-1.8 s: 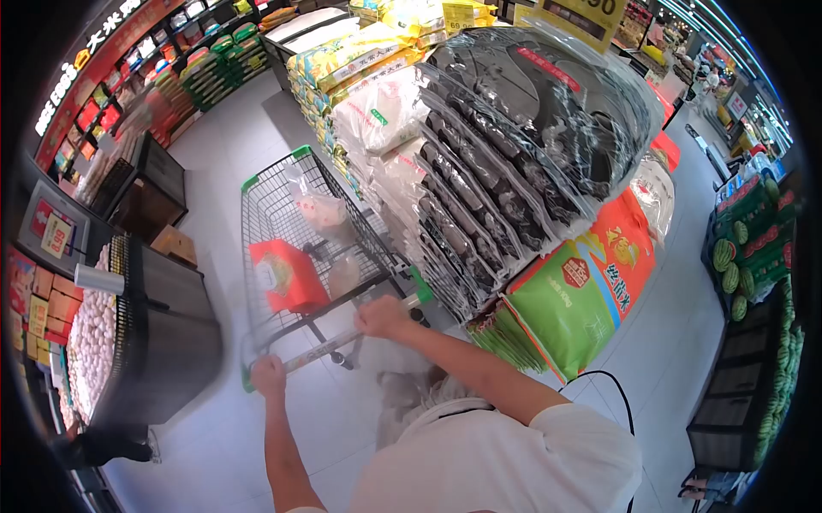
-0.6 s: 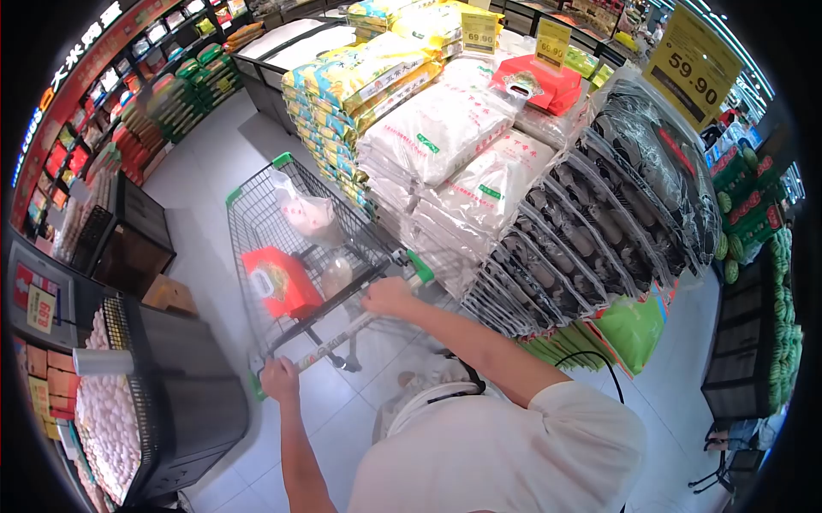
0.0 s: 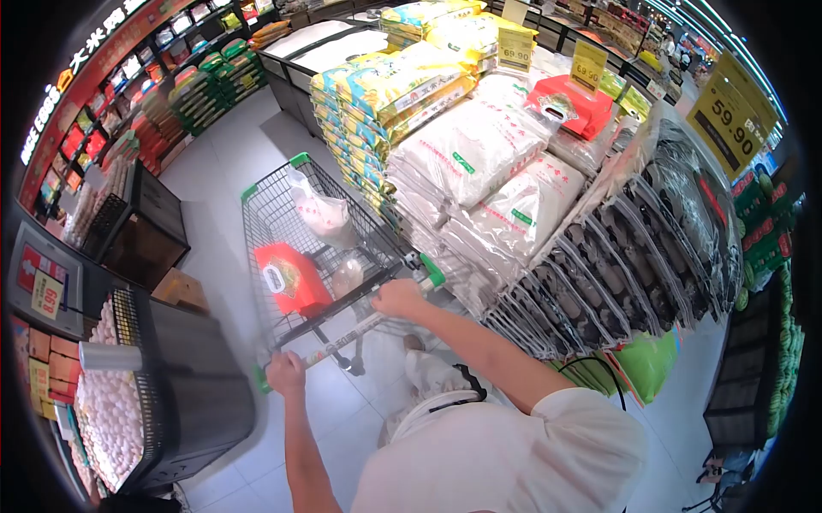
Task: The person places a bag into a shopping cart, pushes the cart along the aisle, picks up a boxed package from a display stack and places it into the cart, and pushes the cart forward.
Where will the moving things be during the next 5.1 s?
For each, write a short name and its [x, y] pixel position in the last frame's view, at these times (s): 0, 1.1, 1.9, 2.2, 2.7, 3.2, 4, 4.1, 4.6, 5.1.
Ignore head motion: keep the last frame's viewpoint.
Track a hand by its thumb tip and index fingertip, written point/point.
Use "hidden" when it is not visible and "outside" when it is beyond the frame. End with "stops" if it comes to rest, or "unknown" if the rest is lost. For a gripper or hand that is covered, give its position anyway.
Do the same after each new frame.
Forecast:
wire shopping cart with green trim: [327, 259] [286, 200] [256, 170] [249, 162] [247, 148] [247, 130] [246, 116] stops
left hand: [290, 353]/[290, 362] [244, 275]/[244, 285] [219, 236]/[218, 246] [214, 220]/[213, 230] [213, 200]/[211, 208] [212, 178]/[211, 186] [213, 157]/[211, 164] stops
right hand: [377, 300]/[390, 300] [315, 221]/[327, 227] [279, 192]/[291, 198] [271, 180]/[283, 185] [265, 161]/[277, 166] [263, 142]/[272, 147] [260, 123]/[267, 129] stops

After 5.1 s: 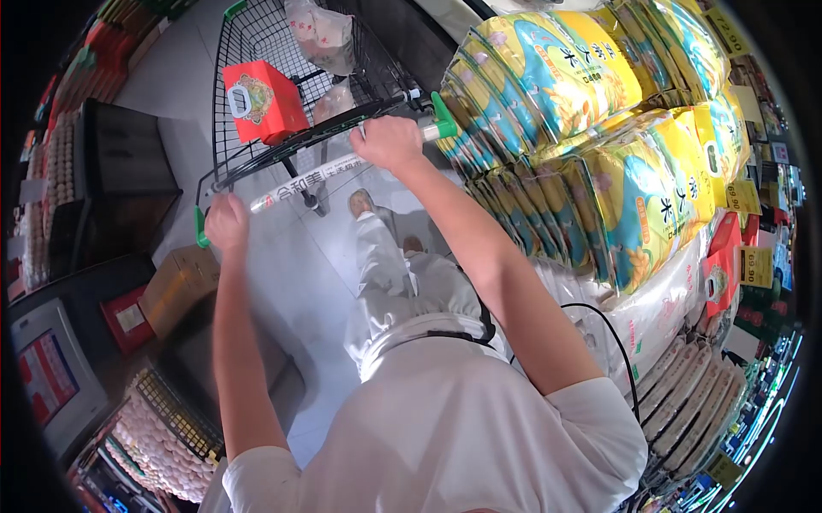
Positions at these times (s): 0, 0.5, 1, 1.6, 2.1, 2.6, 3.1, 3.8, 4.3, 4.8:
wire shopping cart with green trim: [306, 100] [307, 101] [304, 102] [302, 97] [297, 93] [295, 80] [295, 74] [310, 78] [320, 80] [325, 77]
left hand: [232, 195]/[232, 206] [230, 194]/[232, 207] [230, 193]/[231, 206] [228, 191]/[230, 204] [229, 187]/[229, 199] [225, 177]/[227, 190] [229, 172]/[230, 185] [250, 184]/[246, 203] [249, 199]/[241, 216] [260, 198]/[259, 211]
right hand: [357, 133]/[374, 141] [356, 132]/[372, 142] [354, 132]/[372, 141] [351, 131]/[370, 139] [350, 126]/[369, 134] [348, 116]/[366, 123] [350, 108]/[369, 117] [360, 119]/[380, 128] [365, 147]/[382, 146] [373, 148]/[388, 145]

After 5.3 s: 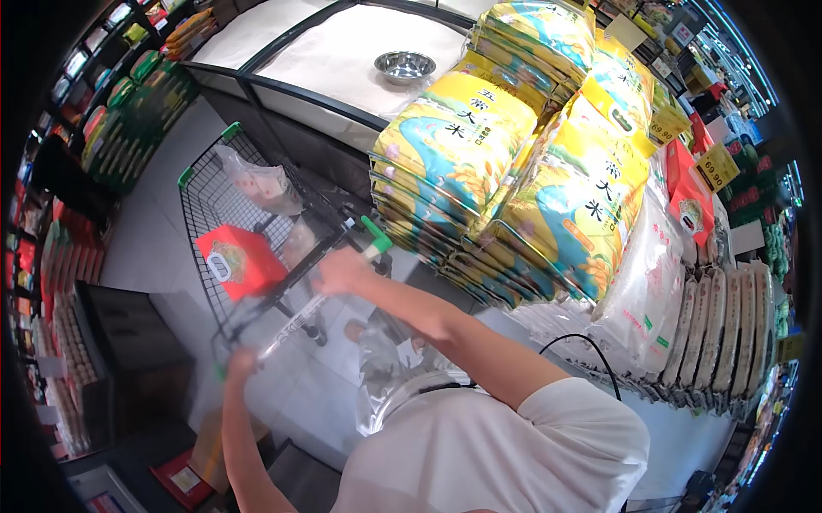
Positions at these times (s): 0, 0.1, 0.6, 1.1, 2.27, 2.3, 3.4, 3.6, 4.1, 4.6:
wire shopping cart with green trim: [267, 239] [263, 233] [238, 202] [226, 187] [283, 254] [286, 258] [436, 404] [460, 422] [507, 451] [541, 484]
left hand: [258, 348]/[262, 362] [252, 347]/[256, 352] [229, 305]/[234, 306] [216, 284]/[220, 288] [268, 358]/[273, 370] [272, 362]/[277, 373] [428, 466]/[426, 472] [451, 478]/[445, 481] [485, 501]/[470, 504] outside
right hand: [321, 285]/[335, 278] [314, 278]/[329, 272] [279, 230]/[297, 226] [265, 205]/[283, 206] [338, 289]/[354, 291] [343, 294]/[358, 296] [499, 399]/[505, 386] [519, 412]/[524, 399] [551, 439]/[554, 429] [584, 464]/[585, 455]

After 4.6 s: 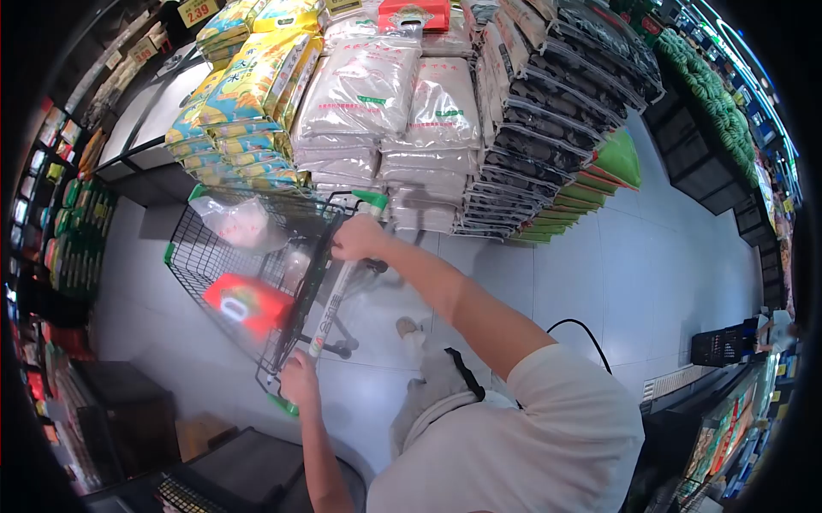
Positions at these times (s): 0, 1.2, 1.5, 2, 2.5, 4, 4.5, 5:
wire shopping cart with green trim: [266, 278] [485, 270] [526, 276] [566, 272] [593, 263] [655, 255] [655, 234] [654, 210]
left hand: [295, 349]/[300, 367] [512, 357]/[505, 376] [544, 356]/[537, 374] [573, 355]/[567, 371] [605, 353]/[603, 367] [661, 310]/[659, 318] [665, 285]/[663, 292] [669, 253]/[667, 260]
right hand: [336, 251]/[348, 246] [543, 261]/[544, 259] [576, 263]/[576, 262] [605, 269]/[605, 269] [634, 277]/[632, 277] [674, 254]/[672, 252] [674, 232]/[672, 230] [674, 203]/[672, 200]

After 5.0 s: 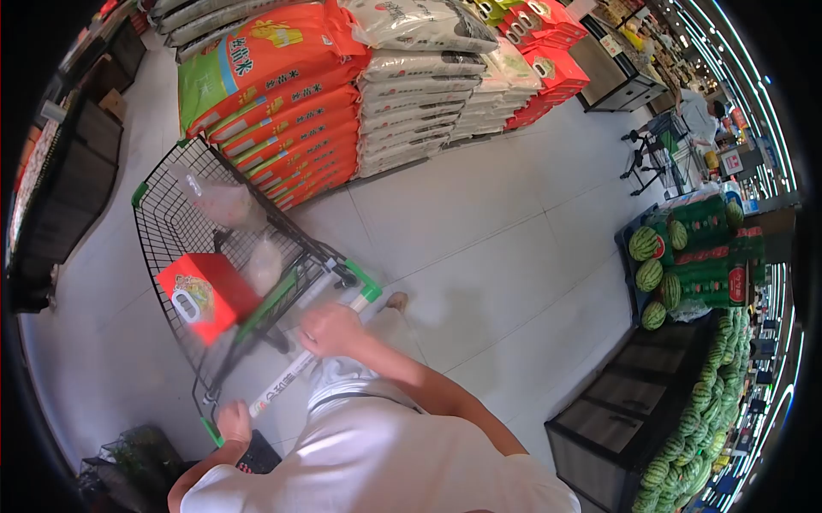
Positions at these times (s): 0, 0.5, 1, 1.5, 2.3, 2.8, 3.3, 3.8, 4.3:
wire shopping cart with green trim: [240, 269] [296, 253] [366, 243] [399, 201] [450, 145] [494, 128] [536, 119] [554, 107] [575, 106]
left hand: [241, 399]/[240, 408] [328, 383]/[330, 400] [422, 354]/[425, 371] [476, 314]/[480, 331] [528, 231]/[533, 248] [564, 204]/[567, 217] [587, 185]/[589, 199] [602, 166]/[604, 176] [617, 157]/[619, 165]
right hand: [303, 333]/[315, 330] [385, 288]/[393, 283] [455, 246]/[459, 238] [490, 197]/[492, 193] [513, 139]/[513, 140] [541, 126]/[538, 128] [566, 114]/[561, 114] [582, 104]/[578, 105] [595, 105]/[592, 106]

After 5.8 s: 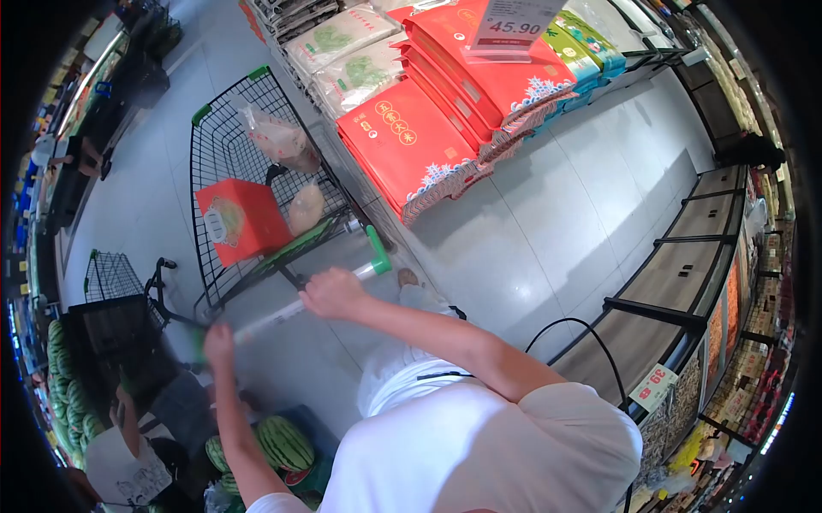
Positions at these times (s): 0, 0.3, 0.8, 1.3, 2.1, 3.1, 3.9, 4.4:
wire shopping cart with green trim: [275, 199] [289, 239] [326, 300] [405, 325] [526, 320] [639, 236] [660, 181] [677, 153]
left hand: [226, 325]/[222, 331] [248, 357]/[245, 365] [299, 410]/[300, 416] [380, 432]/[379, 438] [532, 405]/[526, 410] [651, 294]/[646, 303] [679, 246]/[680, 247] [698, 202]/[695, 209]
right hand: [304, 296]/[321, 295] [335, 336]/[352, 333] [393, 391]/[407, 385] [475, 386]/[483, 375] [588, 315]/[589, 309] [658, 208]/[650, 203] [681, 159]/[677, 157] [690, 132]/[686, 130]

